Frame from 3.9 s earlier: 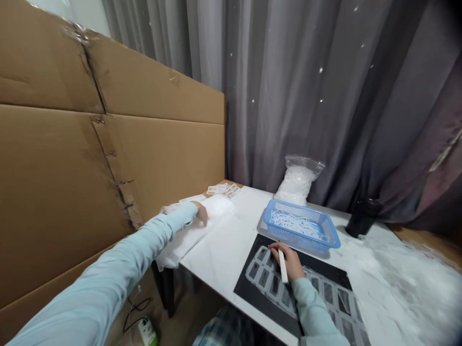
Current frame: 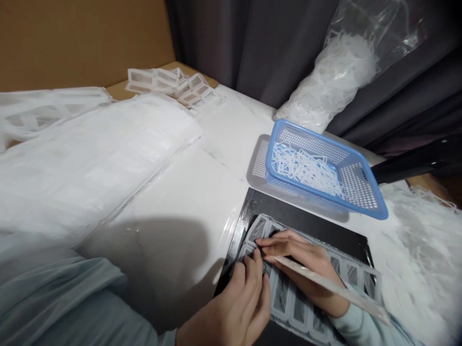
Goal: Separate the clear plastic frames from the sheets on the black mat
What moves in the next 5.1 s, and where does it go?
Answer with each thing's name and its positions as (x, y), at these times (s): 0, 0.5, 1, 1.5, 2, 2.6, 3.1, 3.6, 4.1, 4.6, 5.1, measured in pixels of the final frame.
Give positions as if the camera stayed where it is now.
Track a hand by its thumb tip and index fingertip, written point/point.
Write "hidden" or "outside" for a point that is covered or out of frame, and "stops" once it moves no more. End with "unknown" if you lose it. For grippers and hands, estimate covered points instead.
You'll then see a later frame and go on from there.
flat white stick tool: (326, 284) (326, 285) (328, 285) (317, 297) (340, 276) (324, 291) (321, 299) (334, 294) (348, 289) (343, 287) (343, 294)
clear plastic sheet of rectangular frames: (305, 290) (306, 290) (305, 286) (303, 288) (301, 283) (303, 284) (304, 283) (305, 272) (304, 276) stops
left hand: (258, 309)/(266, 280) (257, 306)/(265, 274) (260, 301)/(265, 271) (263, 298)/(268, 268) (263, 302)/(268, 273) (263, 300)/(267, 274) (264, 302)/(269, 272) (264, 304)/(271, 268) (268, 313)/(277, 278) (266, 311)/(276, 282) (271, 312)/(277, 282)
right hand: (270, 262)/(263, 259) (271, 262)/(262, 259) (271, 259)/(263, 257) (277, 265)/(257, 254) (282, 243)/(276, 239) (273, 260)/(264, 256) (276, 259)/(263, 253) unknown

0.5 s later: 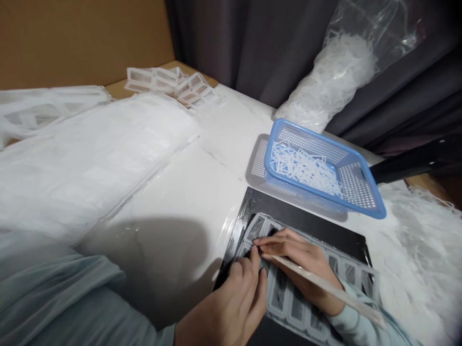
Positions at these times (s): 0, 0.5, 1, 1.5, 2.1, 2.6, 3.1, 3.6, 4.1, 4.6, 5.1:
flat white stick tool: (323, 284) (325, 283) (314, 295) (337, 274) (321, 290) (318, 297) (331, 292) (345, 287) (340, 285) (340, 292) (318, 309)
clear plastic sheet of rectangular frames: (303, 288) (303, 285) (301, 286) (298, 282) (301, 283) (302, 282) (303, 271) (301, 275) stops
left hand: (255, 304)/(263, 273) (258, 300)/(263, 269) (260, 297)/(266, 267) (261, 300)/(266, 271) (261, 299)/(265, 273) (262, 301)/(267, 271) (262, 303)/(269, 267) (266, 312)/(275, 277) (264, 309)/(274, 280) (268, 310)/(275, 280) unknown
right hand: (268, 260)/(260, 257) (269, 258)/(261, 256) (275, 263)/(255, 253) (280, 242)/(274, 238) (271, 259)/(262, 254) (274, 257)/(261, 251) unknown

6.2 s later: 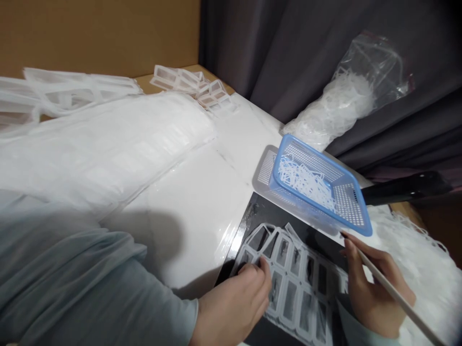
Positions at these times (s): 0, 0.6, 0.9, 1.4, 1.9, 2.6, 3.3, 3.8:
flat white stick tool: (396, 295) (346, 307) (346, 310) (332, 316) (371, 307) (363, 311) (341, 327) (397, 323)
left hand: (255, 311)/(267, 285) (244, 307)/(272, 282) (251, 304)/(274, 283) (244, 304)/(273, 283) (242, 340)/(268, 281) (240, 341)/(272, 287) (239, 327)/(271, 288) (240, 323)/(272, 288)
right hand: (344, 245)/(347, 238) (290, 272)/(287, 273) (290, 275)/(287, 275) (289, 278)/(284, 276) (327, 258)/(323, 248) (307, 282)/(304, 284) (305, 288)/(294, 285) (344, 264)/(342, 257)

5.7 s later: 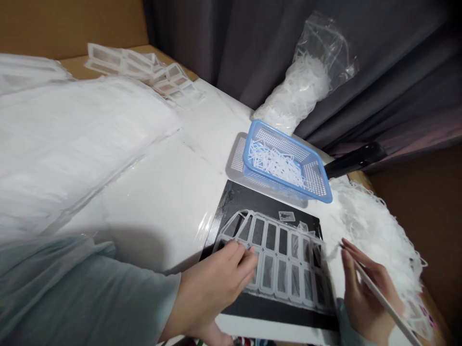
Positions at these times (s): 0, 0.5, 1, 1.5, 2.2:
flat white stick tool: (383, 300) (352, 299) (350, 305) (413, 309) (370, 302)
right hand: (344, 254)/(346, 251) (304, 267)/(301, 269) (302, 266)/(301, 266) (375, 254)/(378, 251) (319, 272)/(316, 273)

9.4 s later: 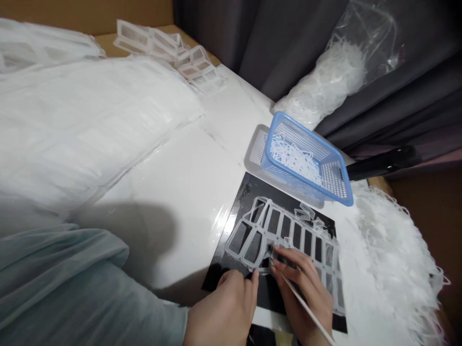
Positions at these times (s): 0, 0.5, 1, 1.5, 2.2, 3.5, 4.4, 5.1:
flat white stick tool: (307, 309) (369, 309) (341, 315) (330, 318) (351, 322) (344, 321) (381, 320) (375, 323)
clear plastic sheet of rectangular frames: (287, 246) (293, 249) (294, 248) (294, 249) (293, 250) (291, 251) (288, 252) (283, 261)
left hand: (245, 305)/(254, 281) (248, 312)/(252, 294) (251, 335)/(273, 306) (258, 331)/(274, 307) (258, 328)/(273, 304) (249, 321)/(277, 306) (246, 318)/(274, 307) (251, 316)/(271, 294)
right hand: (278, 270)/(273, 270) (340, 262)/(342, 258) (288, 280)/(287, 286) (287, 287)/(286, 291) (309, 287)/(306, 286) (302, 292)/(299, 293) (345, 281)/(342, 278) (334, 279)/(333, 275)

